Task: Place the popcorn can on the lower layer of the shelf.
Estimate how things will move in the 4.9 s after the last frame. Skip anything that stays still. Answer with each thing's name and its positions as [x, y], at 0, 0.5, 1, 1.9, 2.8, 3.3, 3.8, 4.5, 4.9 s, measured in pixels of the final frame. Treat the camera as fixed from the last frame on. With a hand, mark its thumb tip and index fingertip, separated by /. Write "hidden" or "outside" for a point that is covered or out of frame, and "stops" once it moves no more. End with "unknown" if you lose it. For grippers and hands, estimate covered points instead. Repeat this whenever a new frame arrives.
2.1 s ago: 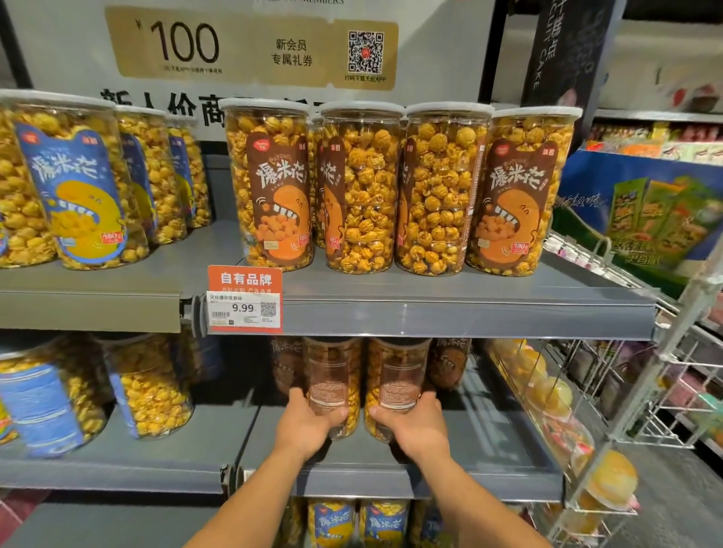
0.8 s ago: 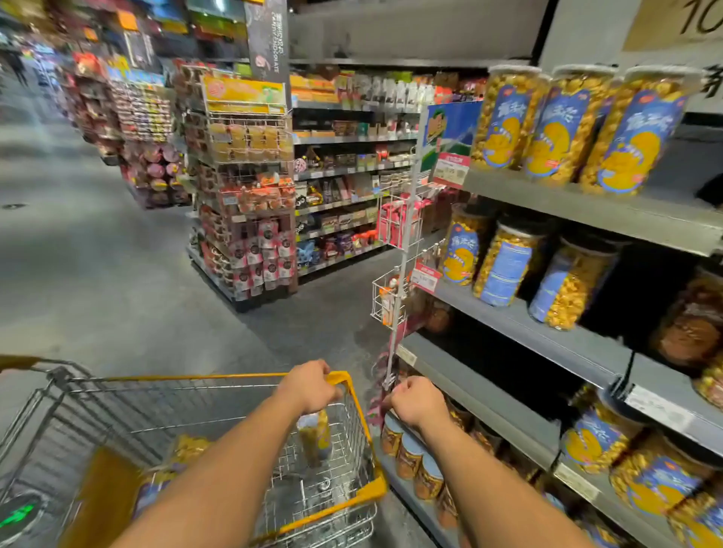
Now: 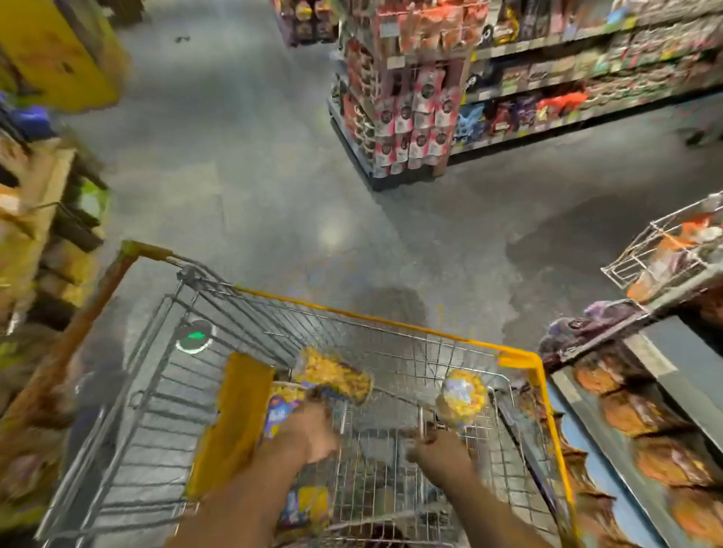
blue-label popcorn can: [332, 375] [332, 375] [335, 372] [355, 377] outside outside outside outside outside
blue-label popcorn can: [461, 399] [461, 399] [463, 400] [464, 402] outside outside outside outside outside
left hand: [342, 435]/[329, 413] [356, 396]/[354, 380] [345, 379]/[356, 361] [389, 404]/[380, 362] outside outside outside outside outside
right hand: [410, 451]/[417, 456] [440, 427]/[472, 427] [439, 414]/[472, 415] [432, 402]/[463, 426] outside outside outside outside outside

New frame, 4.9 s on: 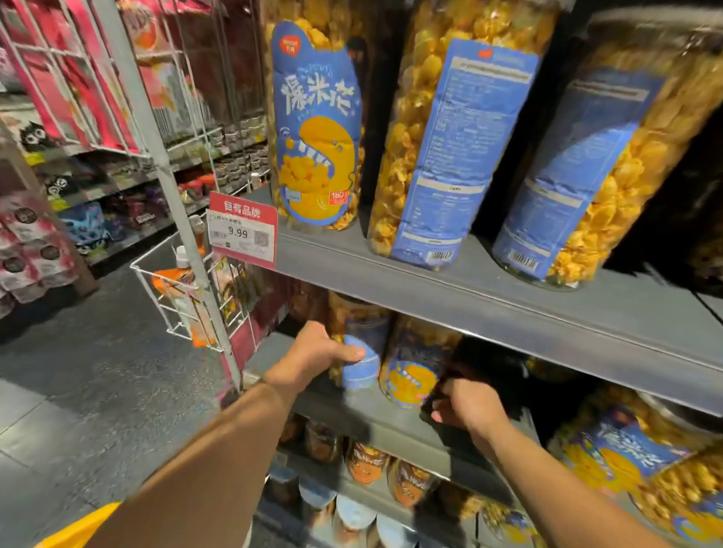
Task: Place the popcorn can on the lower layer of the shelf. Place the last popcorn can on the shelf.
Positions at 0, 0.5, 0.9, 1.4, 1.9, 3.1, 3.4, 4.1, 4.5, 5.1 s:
blue-label popcorn can: [358, 339] [357, 333] [354, 310] [352, 302] [338, 317] stops
blue-label popcorn can: [417, 362] [413, 339] [408, 320] [419, 323] [407, 336] stops
left hand: [366, 362]/[349, 353] [383, 363]/[324, 327] [369, 358]/[322, 335] [365, 354]/[321, 340] [343, 410]/[306, 371] outside unknown
right hand: [435, 389]/[433, 392] [397, 369]/[434, 355] [389, 349]/[431, 318] [396, 339]/[436, 316] [404, 405]/[409, 405] outside outside unknown

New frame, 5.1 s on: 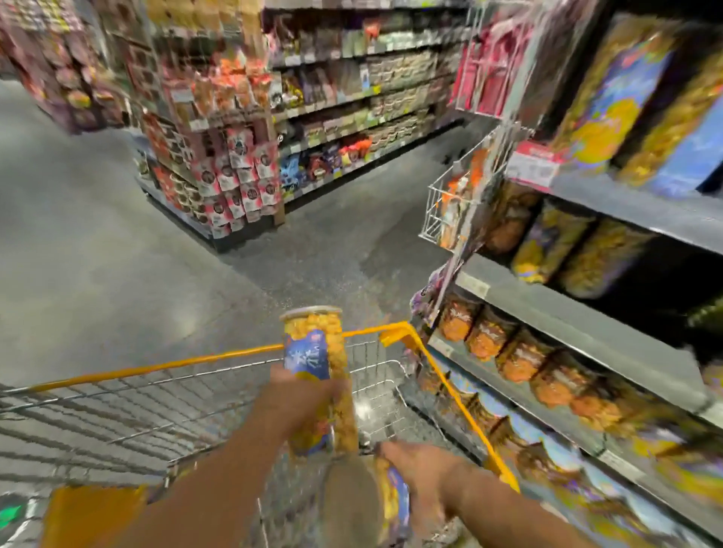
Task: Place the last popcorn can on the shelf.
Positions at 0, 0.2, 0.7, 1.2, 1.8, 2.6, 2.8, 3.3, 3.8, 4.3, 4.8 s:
blue-label popcorn can: [319, 381] [402, 340] [587, 244] [602, 268] [585, 270] [576, 261] [566, 257] [573, 264] stops
blue-label popcorn can: [364, 501] [422, 468] [581, 374] [681, 314] [665, 296] [638, 288] [634, 288] [632, 290] stops
left hand: [345, 389]/[320, 388] [431, 349]/[394, 349] [622, 258]/[538, 249] [621, 303]/[558, 267] [599, 293]/[562, 253] [587, 286]/[560, 260] [585, 285]/[552, 252] [571, 291]/[535, 252] [476, 328]/[432, 309] [279, 441]/[248, 431] [221, 505]/[178, 512]
right hand: [411, 530]/[379, 455] [462, 507]/[436, 434] [611, 400]/[601, 376] [669, 332]/[696, 316] [642, 299]/[682, 300] [614, 290]/[628, 300] [612, 291]/[627, 297] [603, 313]/[627, 319] [516, 332]/[531, 340] [332, 423]/[342, 423] [229, 497]/[252, 495]

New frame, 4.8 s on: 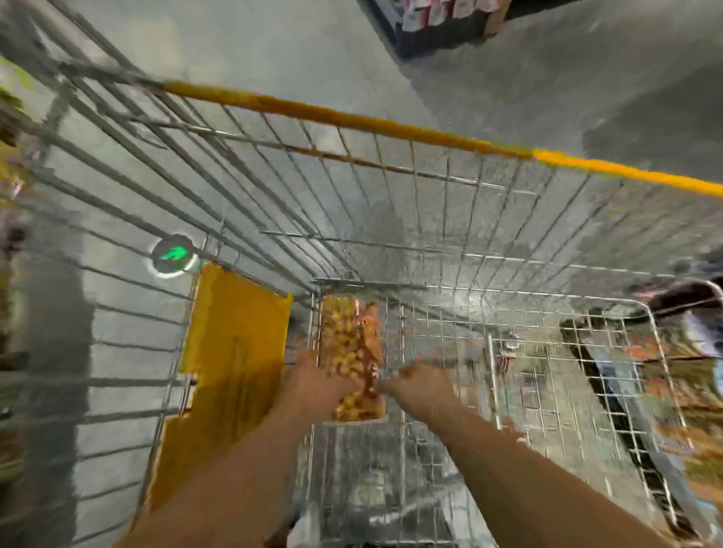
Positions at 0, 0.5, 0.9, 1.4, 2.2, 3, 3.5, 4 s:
brown-label popcorn can: [351, 359] [359, 362] [529, 357] hidden hidden hidden hidden hidden
left hand: [359, 380]/[309, 355] [371, 363]/[346, 371] [653, 392]/[604, 428] unknown
right hand: [371, 378]/[396, 389] [358, 390]/[371, 391] [620, 410]/[622, 421] unknown

